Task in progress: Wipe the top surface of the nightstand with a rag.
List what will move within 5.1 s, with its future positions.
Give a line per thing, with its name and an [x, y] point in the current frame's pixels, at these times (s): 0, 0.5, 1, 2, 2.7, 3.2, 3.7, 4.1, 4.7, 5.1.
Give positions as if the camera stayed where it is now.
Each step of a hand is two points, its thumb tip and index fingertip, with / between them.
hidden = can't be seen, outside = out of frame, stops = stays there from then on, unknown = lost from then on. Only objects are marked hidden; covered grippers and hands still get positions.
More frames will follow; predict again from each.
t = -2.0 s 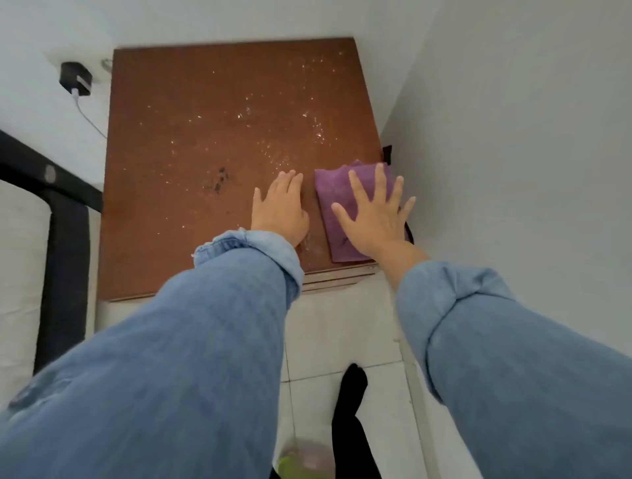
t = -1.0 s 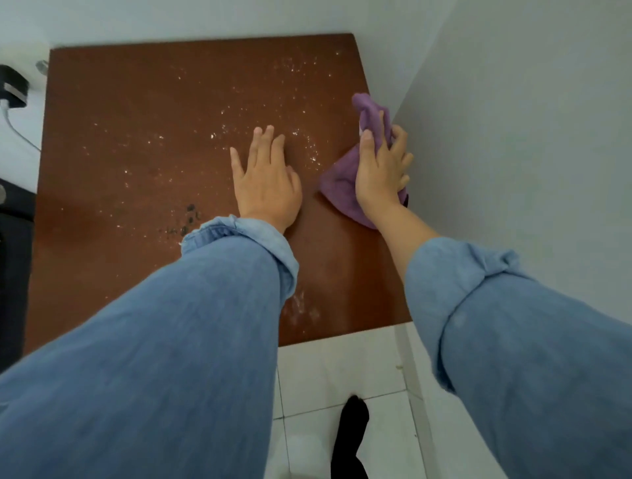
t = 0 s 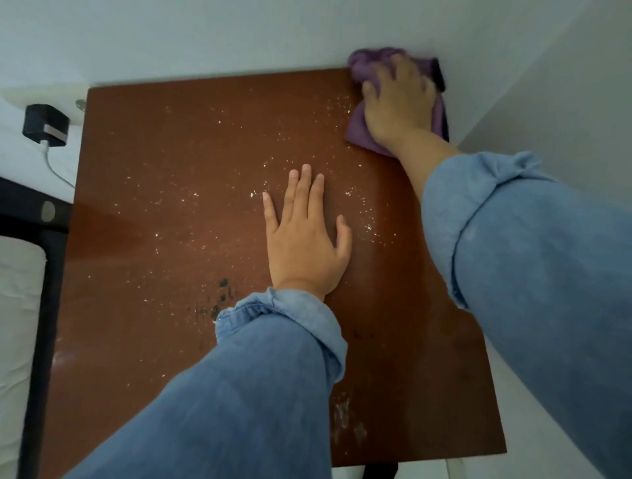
purple rag with black trim: [393, 101] [375, 150] [414, 268] [405, 324] outside [439, 357] [383, 185] [347, 125] [319, 183] [334, 314]
left hand: [338, 213]/[317, 173] [331, 216]/[316, 172] [334, 215]/[317, 170] [316, 350]/[321, 301] [315, 358]/[319, 311] [316, 335]/[311, 286] [258, 252]/[256, 210] [257, 253]/[257, 210] [257, 252]/[256, 207] [253, 252]/[253, 211]
right hand: [370, 81]/[376, 60] [344, 149]/[341, 121] [375, 265]/[382, 229] [375, 322]/[370, 284] outside/[384, 469] [486, 336]/[459, 311] [398, 150]/[397, 144] [340, 89]/[343, 86] [293, 180]/[277, 155] [305, 315]/[286, 281]

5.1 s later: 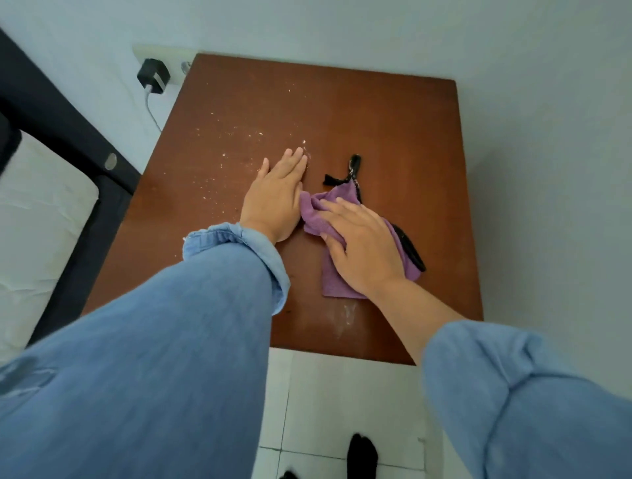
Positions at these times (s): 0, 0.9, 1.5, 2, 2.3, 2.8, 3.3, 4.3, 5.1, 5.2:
purple rag with black trim: [354, 237] [337, 325] [347, 267] [345, 120] [330, 90] [314, 103] [308, 206] [279, 296] [296, 198] [297, 174]
left hand: [297, 179]/[303, 151] [255, 280]/[263, 244] [257, 262]/[269, 224] [259, 184]/[260, 154] [261, 183]/[262, 154] [260, 185]/[261, 156] [260, 186]/[263, 157] [210, 269]/[217, 232] [208, 231]/[210, 197] [202, 209]/[204, 177]
right hand: [330, 232]/[319, 205] [321, 320]/[301, 296] [369, 228]/[356, 205] [359, 73]/[356, 64] [321, 60]/[325, 60] [293, 92]/[286, 89] [285, 197]/[277, 178] [254, 288]/[236, 270] [299, 146]/[288, 152] [301, 125]/[293, 130]

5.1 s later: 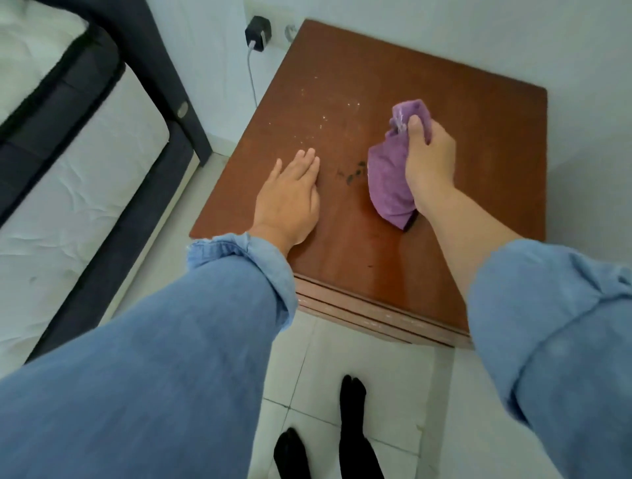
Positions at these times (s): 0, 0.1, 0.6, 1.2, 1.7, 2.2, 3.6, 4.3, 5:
purple rag with black trim: [395, 166] [395, 145] [383, 67] [359, 110] [355, 144] [350, 144] [338, 101] [329, 44] [305, 108]
left hand: [310, 180]/[315, 151] [308, 160]/[311, 132] [309, 129]/[313, 105] [309, 129]/[312, 107] [297, 138]/[301, 112] [251, 207]/[261, 177] [272, 154]/[278, 125] [277, 150]/[280, 123] [277, 151]/[277, 126]
right hand: [416, 117]/[399, 122] [416, 99]/[402, 104] [378, 42]/[377, 43] [341, 101]/[330, 89] [335, 133]/[323, 113] [334, 130]/[321, 108] [342, 59]/[336, 55] [322, 22]/[311, 20] [285, 95]/[268, 87]

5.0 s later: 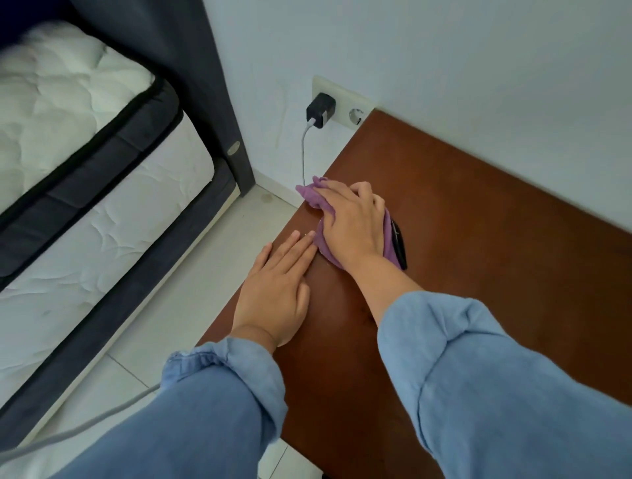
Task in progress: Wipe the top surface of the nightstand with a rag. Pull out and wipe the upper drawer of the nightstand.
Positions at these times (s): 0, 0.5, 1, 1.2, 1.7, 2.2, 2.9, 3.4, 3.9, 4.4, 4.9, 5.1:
purple rag with black trim: [351, 222] [350, 222] [298, 307] [298, 305] [293, 310] [249, 385] outside outside outside outside outside outside
wooden drawer with keyhole lock: hidden hidden hidden outside outside outside outside outside outside [342, 476] outside outside
left hand: [306, 277]/[314, 241] [251, 341]/[265, 299] [248, 343]/[261, 301] [241, 358]/[246, 311] [237, 396]/[203, 329] [221, 389]/[208, 345] [220, 446]/[206, 387] outside [242, 459]/[230, 402] [219, 404]/[191, 353] [226, 432]/[184, 361] [218, 448]/[172, 378]
right hand: [332, 206]/[315, 191] [334, 203]/[318, 187] [275, 291]/[259, 267] [273, 286]/[256, 264] [274, 296]/[244, 275] [216, 367]/[196, 348] outside/[329, 467] outside outside outside outside outside

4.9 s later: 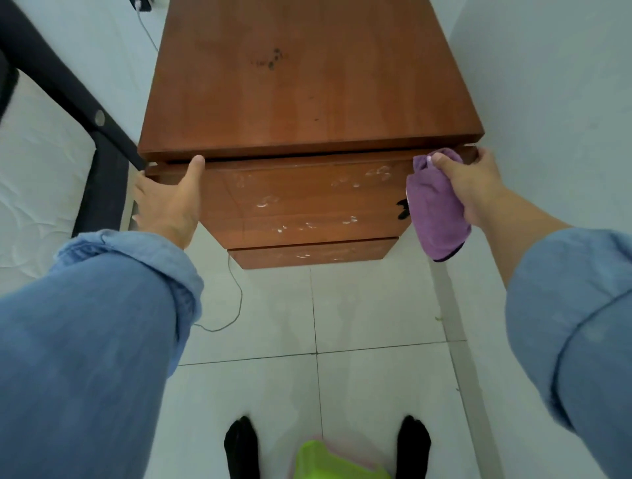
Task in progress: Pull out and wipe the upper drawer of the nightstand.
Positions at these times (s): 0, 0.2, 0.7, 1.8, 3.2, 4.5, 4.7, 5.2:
purple rag with black trim: [434, 205] [437, 219] [476, 179] [312, 212] [221, 228] [373, 213] [376, 214] [301, 218]
wooden drawer with keyhole lock: [314, 192] [314, 200] [306, 200] [311, 207] stops
left hand: [197, 154]/[143, 170] [199, 166]/[141, 183] [277, 203]/[249, 169] [199, 237]/[173, 183] [150, 231]/[135, 200] [346, 227]/[349, 181] [291, 222]/[283, 178] [231, 231]/[218, 183]
right hand: [426, 148]/[459, 147] [433, 163]/[473, 158] [491, 133]/[478, 134] [305, 185]/[306, 170] [208, 221]/[188, 206] [371, 197]/[371, 170] [375, 201]/[374, 172] [298, 216]/[290, 182]

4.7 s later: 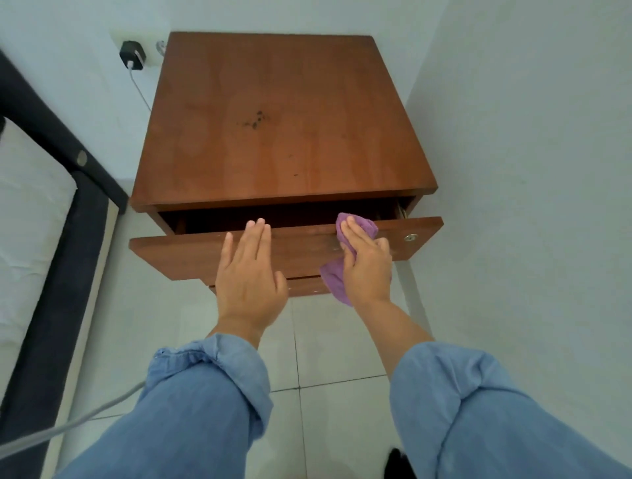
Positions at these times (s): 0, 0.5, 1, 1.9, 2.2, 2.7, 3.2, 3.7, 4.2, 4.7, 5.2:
purple rag with black trim: [349, 257] [281, 262] [233, 267] [321, 270] [317, 252] [306, 236] [257, 231] [268, 244] [230, 218] [226, 231] [241, 241]
wooden drawer with keyhole lock: [290, 250] [290, 250] [290, 250] [291, 248] [292, 233] [298, 217] stops
left hand: [272, 269]/[264, 228] [217, 278]/[204, 233] [174, 277]/[173, 235] [232, 265]/[239, 244] [242, 266]/[243, 236] [249, 247]/[245, 219] [204, 254]/[183, 222] [212, 268]/[189, 231] [198, 265]/[166, 238] [207, 275]/[181, 251] [200, 283]/[178, 250]
right hand: [346, 245]/[345, 219] [278, 260]/[270, 230] [225, 263]/[210, 233] [322, 241]/[314, 243] [312, 238]/[307, 230] [291, 228]/[287, 217] [238, 230]/[225, 223] [270, 262]/[241, 248] [209, 219]/[189, 199] [208, 234]/[179, 221] [228, 251]/[204, 240]

